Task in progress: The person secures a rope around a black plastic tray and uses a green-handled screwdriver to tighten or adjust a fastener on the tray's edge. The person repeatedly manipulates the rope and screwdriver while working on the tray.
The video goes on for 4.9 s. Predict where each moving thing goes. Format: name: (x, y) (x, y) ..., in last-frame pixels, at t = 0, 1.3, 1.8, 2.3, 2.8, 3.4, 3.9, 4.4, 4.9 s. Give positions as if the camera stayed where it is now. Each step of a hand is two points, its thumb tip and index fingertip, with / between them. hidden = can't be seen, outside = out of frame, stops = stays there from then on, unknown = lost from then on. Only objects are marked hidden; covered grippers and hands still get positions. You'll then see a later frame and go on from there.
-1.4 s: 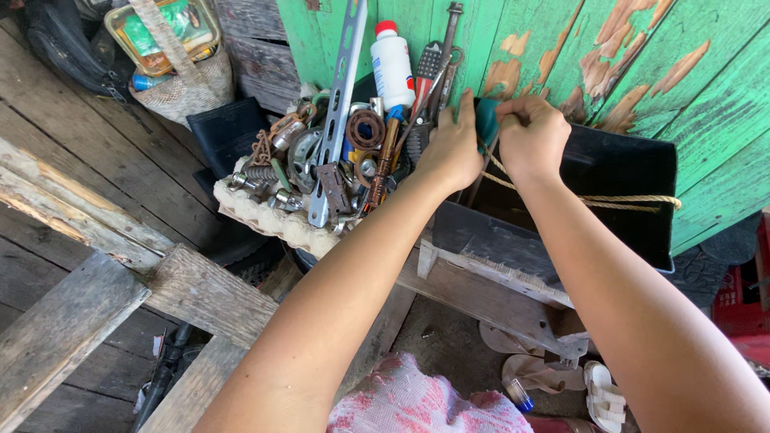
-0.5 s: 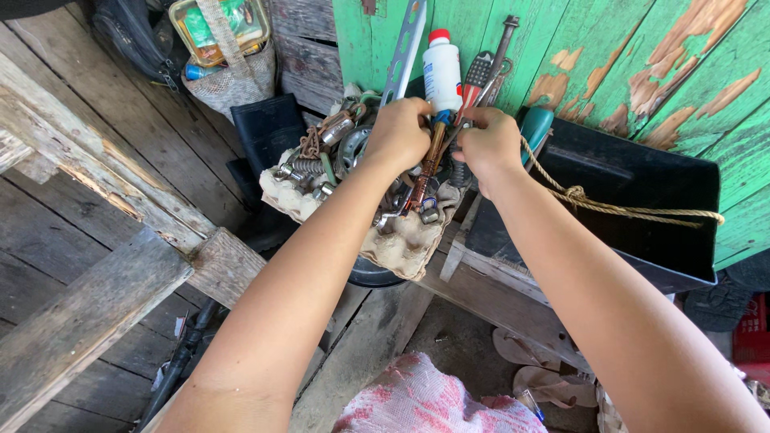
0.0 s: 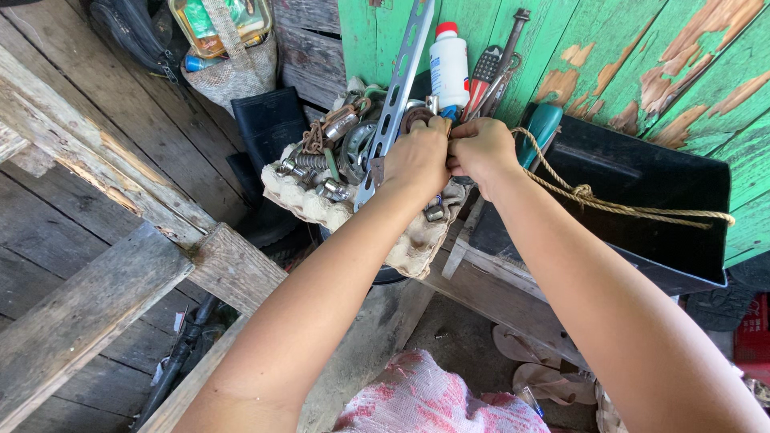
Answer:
teal-handled screwdriver: (538, 135) (538, 135) (538, 135) (538, 135) (538, 135) (538, 135) (538, 135) (538, 135) (564, 129)
copper pipe: (446, 130) (446, 121) (425, 89) (369, 71) (377, 102) (373, 121) stops
long thin metal rod: hidden hidden hidden hidden hidden (477, 111) (499, 78) (551, 67) (617, 100)
knotted tan rope: (584, 195) (584, 195) (584, 195) (584, 195) (584, 195) (584, 195) (584, 195) (584, 195) (604, 192)
left hand: (446, 156)/(434, 130) (439, 155)/(429, 134) (422, 122)/(413, 93) (365, 104)/(361, 92) (377, 116)/(375, 103) (445, 127)/(445, 117) (454, 139)/(458, 132) (528, 99)/(537, 77) (527, 151)/(555, 113)
right hand: (451, 144)/(453, 136) (448, 130)/(468, 111) (435, 120)/(439, 103) (425, 120)/(415, 85) (434, 115)/(427, 79) (492, 120)/(492, 90) (475, 120)/(475, 88) (542, 63)/(548, 37) (624, 93)/(667, 45)

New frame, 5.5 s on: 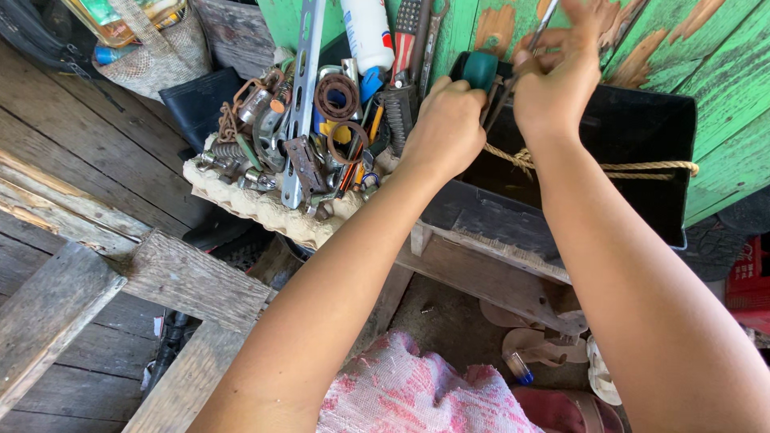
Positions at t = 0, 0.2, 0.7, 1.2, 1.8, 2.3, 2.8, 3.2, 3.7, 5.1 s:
long thin metal rod: (520, 66) (502, 80) (491, 94) (492, 96) (490, 97) hidden hidden hidden hidden hidden
left hand: (468, 120)/(480, 109) (461, 110)/(479, 87) (458, 109)/(474, 68) (460, 107)/(475, 64) (457, 106)/(473, 63) (457, 107)/(473, 62) (458, 106)/(474, 60) (457, 107)/(474, 59) (459, 108)/(474, 57) (455, 107)/(466, 50)
right hand: (526, 56)/(560, 3) (497, 89)/(512, 60) (488, 126)/(488, 113) (483, 127)/(498, 108) (480, 129)/(497, 108) (481, 129)/(472, 122) (483, 131)/(472, 115) (478, 131)/(472, 116) (472, 130)/(472, 124) (505, 89)/(503, 75)

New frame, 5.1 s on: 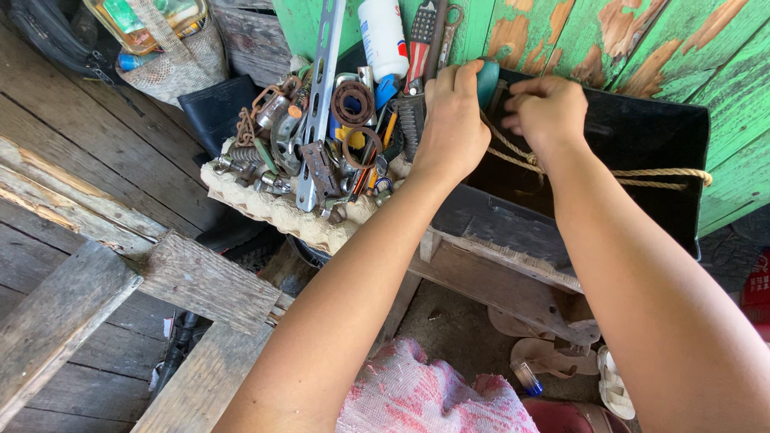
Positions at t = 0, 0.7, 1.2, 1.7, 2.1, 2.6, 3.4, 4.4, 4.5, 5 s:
knotted tan rope: (533, 160) (597, 175) (596, 174) (604, 176) (602, 176) (604, 175) (528, 166) (527, 174) (528, 174) (523, 168)
left hand: (465, 117)/(476, 62) (463, 115)/(458, 50) (464, 115)/(460, 52) (462, 117)/(461, 52) (458, 114)/(475, 69) (457, 110)/(459, 57) (463, 119)/(481, 76) (459, 117)/(463, 53) (459, 121)/(462, 53) (460, 123)/(472, 68)
right hand: (514, 100)/(511, 87) (491, 95)/(486, 54) (492, 99)/(492, 59) (487, 134)/(480, 111) (499, 119)/(494, 89) (482, 108)/(497, 70) (486, 91)/(500, 49) (479, 132)/(471, 119) (479, 131)/(470, 119) (487, 102)/(487, 57)

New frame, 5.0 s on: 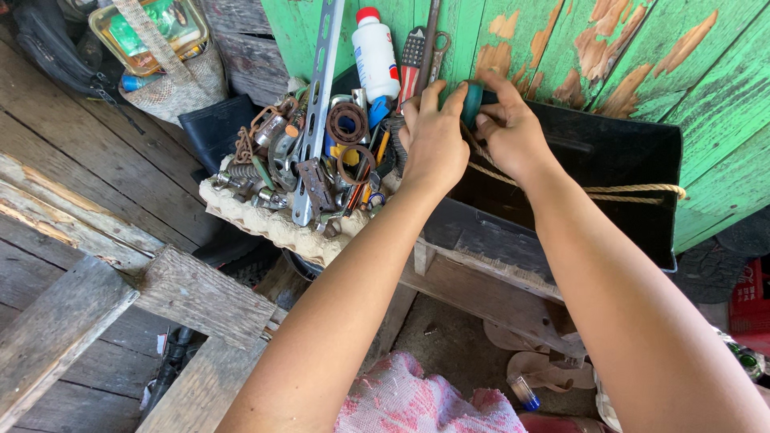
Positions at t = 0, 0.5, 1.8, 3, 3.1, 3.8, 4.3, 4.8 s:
teal-handled screwdriver: (472, 103) (469, 106) (470, 104) (459, 120) (459, 120) (459, 120) (475, 89) (463, 114)
thick rusty bearing ring: (346, 123) (346, 123) (346, 123) (351, 119) (350, 119) (351, 114) (478, 86) (499, 151)
knotted tan rope: (511, 182) (573, 193) (569, 195) (520, 176) (520, 176) (520, 176) (520, 176) (517, 193)
left hand: (452, 139)/(464, 89) (456, 145)/(459, 84) (489, 119)/(461, 80) (332, 117)/(343, 94) (332, 125)/(343, 104) (328, 118)/(344, 97) (455, 114)/(446, 62) (436, 164)/(463, 86)
right hand: (478, 120)/(477, 78) (478, 124)/(475, 72) (474, 124)/(472, 73) (353, 148)/(365, 90) (351, 153)/(366, 93) (341, 141)/(361, 100) (465, 112)/(498, 64) (490, 177)/(518, 135)

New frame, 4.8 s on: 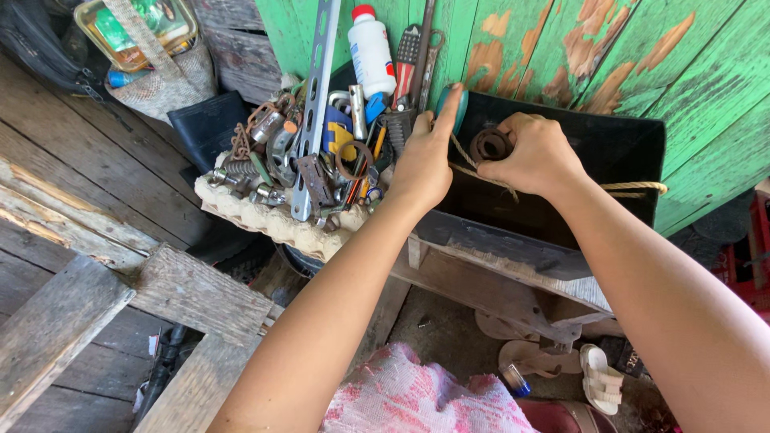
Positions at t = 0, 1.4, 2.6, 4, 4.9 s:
teal-handled screwdriver: (457, 111) (447, 131) (449, 130) (421, 136) (412, 133)
thick rusty bearing ring: (491, 147) (476, 176) hidden hidden hidden
black plastic tray: (541, 186) (537, 204) (537, 209) (530, 208) (534, 190)
knotted tan rope: (510, 186) (490, 217) (479, 218) (491, 205) (500, 182)
left hand: (430, 160)/(456, 83) (448, 147)/(441, 90) (458, 149)/(451, 99) (429, 152)/(425, 108) (339, 109)/(350, 77)
right hand: (483, 171)/(509, 130) (465, 186)/(487, 177) (453, 177)/(462, 181) (469, 130)/(455, 112) (371, 162)/(373, 127)

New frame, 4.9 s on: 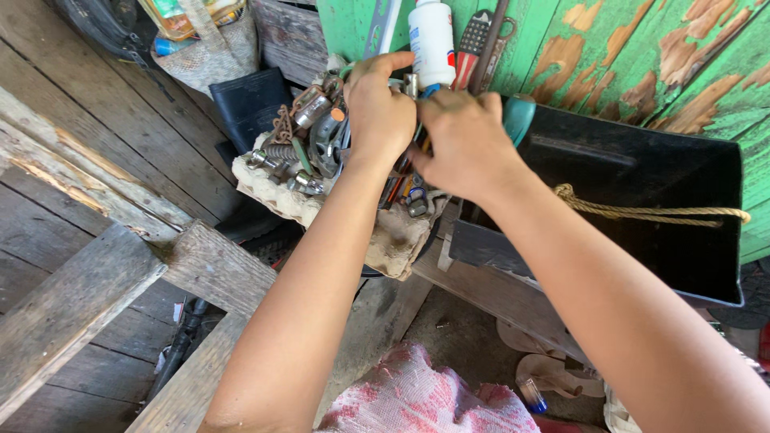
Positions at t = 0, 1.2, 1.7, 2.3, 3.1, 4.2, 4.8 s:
teal-handled screwdriver: (517, 123) (517, 123) (532, 118) (522, 146) (504, 168) stops
thin rusty metal band ring: (415, 150) (535, 78) (559, 109) (516, 166) hidden hidden hidden
black plastic tray: (608, 202) (608, 202) (608, 202) (596, 218) (596, 233) stops
knotted tan rope: (565, 195) (565, 195) (564, 193) (537, 211) (533, 226) (535, 242) (536, 242)
left hand: (391, 94)/(407, 59) (502, 120)/(481, 67) (511, 137)/(491, 81) (494, 153)/(478, 95) (492, 170)/(478, 109) stops
right hand: (421, 156)/(428, 117) (521, 105)/(542, 43) (555, 130)/(572, 85) (514, 185)/(531, 145) (489, 188)/(502, 194) (511, 180)/(507, 184) (511, 186)/(503, 194)

